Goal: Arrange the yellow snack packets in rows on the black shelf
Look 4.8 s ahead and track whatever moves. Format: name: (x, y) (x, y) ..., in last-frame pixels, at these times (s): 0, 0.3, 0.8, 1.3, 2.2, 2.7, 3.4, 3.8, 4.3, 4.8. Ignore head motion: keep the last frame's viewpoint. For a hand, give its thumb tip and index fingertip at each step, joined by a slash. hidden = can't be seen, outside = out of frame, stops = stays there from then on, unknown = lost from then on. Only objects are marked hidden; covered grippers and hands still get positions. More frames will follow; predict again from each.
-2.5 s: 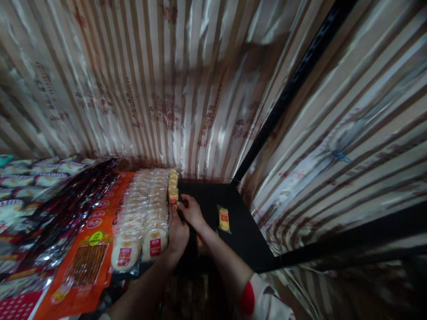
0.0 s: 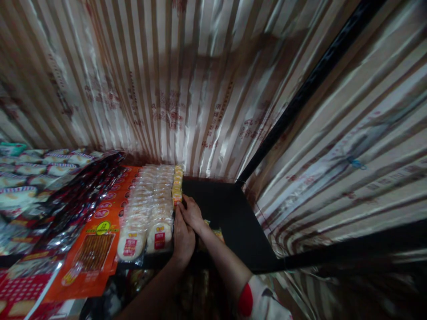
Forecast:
yellow snack packet: (202, 236) (202, 236) (203, 235) (202, 229) (178, 213) (178, 211) (177, 211) (177, 211) (177, 211) hidden
yellow snack packet: (218, 236) (218, 236) (218, 236) (218, 236) (218, 236) (218, 236) (217, 245) (211, 242) (186, 217) (180, 218)
left hand: (185, 224)/(179, 206) (186, 235)/(183, 215) (203, 249)/(197, 230) (187, 242)/(198, 225) (187, 229)/(183, 217) (187, 228)/(181, 217) (212, 261)/(210, 244) (208, 264)/(210, 243) (190, 253)/(186, 230) (186, 241)/(182, 226)
right hand: (180, 203)/(180, 196) (195, 211)/(193, 203) (207, 224)/(204, 220) (200, 233)/(193, 222) (185, 219)/(183, 215) (185, 219)/(181, 215) (224, 240)/(223, 237) (215, 247)/(213, 238) (190, 231)/(190, 218) (183, 224)/(183, 214)

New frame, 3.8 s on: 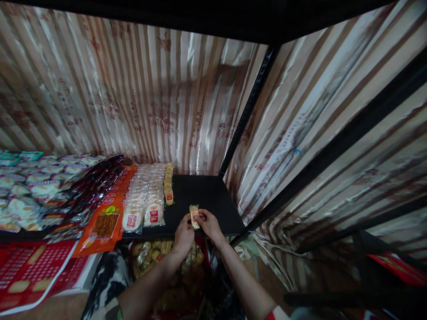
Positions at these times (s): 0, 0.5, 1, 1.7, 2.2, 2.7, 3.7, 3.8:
yellow snack packet: (194, 216) (175, 200) (171, 202) stops
left hand: (190, 227)/(192, 215) (176, 221)/(175, 207) (174, 214)/(172, 206) (172, 213)/(170, 206) (170, 215)/(171, 208) (156, 268)/(162, 258) (166, 261)/(171, 253) (168, 263)/(173, 254)
right hand: (196, 217)/(195, 213) (177, 208)/(177, 199) (173, 205)/(173, 198) (173, 206)/(171, 199) (173, 207)/(174, 196) (175, 261)/(171, 255) (176, 252)/(173, 246) (176, 253)/(173, 247)

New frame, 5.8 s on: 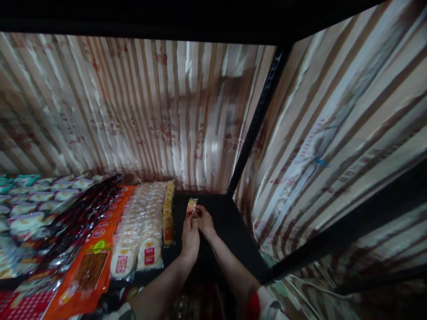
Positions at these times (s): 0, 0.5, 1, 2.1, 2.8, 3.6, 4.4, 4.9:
yellow snack packet: (191, 207) (183, 192) (179, 192) (179, 190) (176, 188) (174, 189) (177, 189) (177, 191)
right hand: (194, 213)/(194, 208) (186, 196)/(185, 193) (181, 194)/(182, 191) (175, 194)/(170, 187) (176, 191)/(169, 184) (173, 189)/(167, 182) (178, 186)/(172, 181) (196, 215)/(193, 208)

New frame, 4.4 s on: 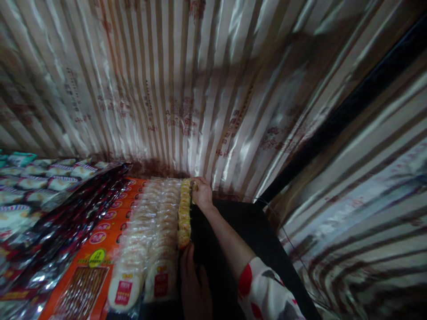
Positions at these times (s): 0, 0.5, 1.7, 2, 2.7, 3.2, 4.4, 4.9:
yellow snack packet: hidden hidden hidden hidden outside outside (196, 200) (196, 198)
left hand: (194, 266)/(191, 248) (198, 275)/(206, 264) outside outside outside outside unknown
right hand: (197, 188)/(190, 180) (227, 238)/(221, 225) outside outside outside outside (203, 211)/(200, 204) (202, 208)/(199, 203)

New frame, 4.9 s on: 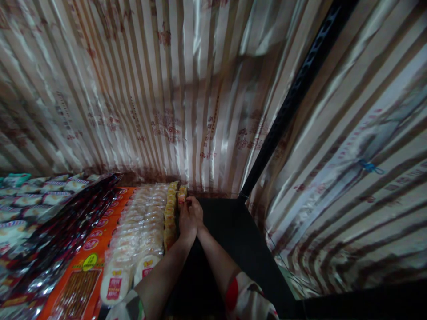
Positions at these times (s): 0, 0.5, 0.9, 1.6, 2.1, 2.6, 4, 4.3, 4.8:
yellow snack packet: hidden hidden hidden hidden hidden outside outside outside (200, 263)
left hand: (191, 208)/(189, 202) (192, 214)/(192, 210) (204, 270)/(203, 253) outside outside/(162, 319) outside outside outside (198, 260)/(187, 235)
right hand: (188, 207)/(185, 203) (191, 215)/(186, 208) (202, 261)/(195, 247) outside outside outside outside outside (204, 264)/(202, 254)

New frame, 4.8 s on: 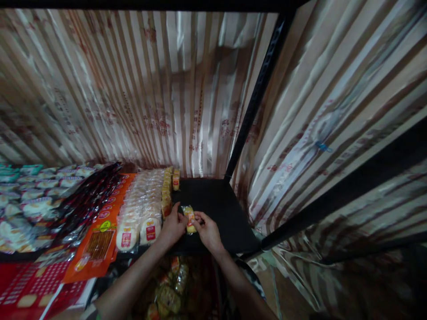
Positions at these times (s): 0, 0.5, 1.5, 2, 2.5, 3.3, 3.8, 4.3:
yellow snack packet: (189, 220) (178, 185) stops
yellow snack packet: hidden hidden hidden hidden hidden hidden (178, 279) (165, 291)
left hand: (187, 217)/(180, 203) (184, 196)/(183, 190) (186, 212)/(188, 208) unknown
right hand: (192, 220)/(191, 215) (181, 190)/(180, 188) (190, 206)/(189, 202) (201, 258)/(195, 256) (198, 264)/(195, 265) (196, 273)/(190, 271) (193, 275)/(187, 262) (176, 276)/(172, 270)

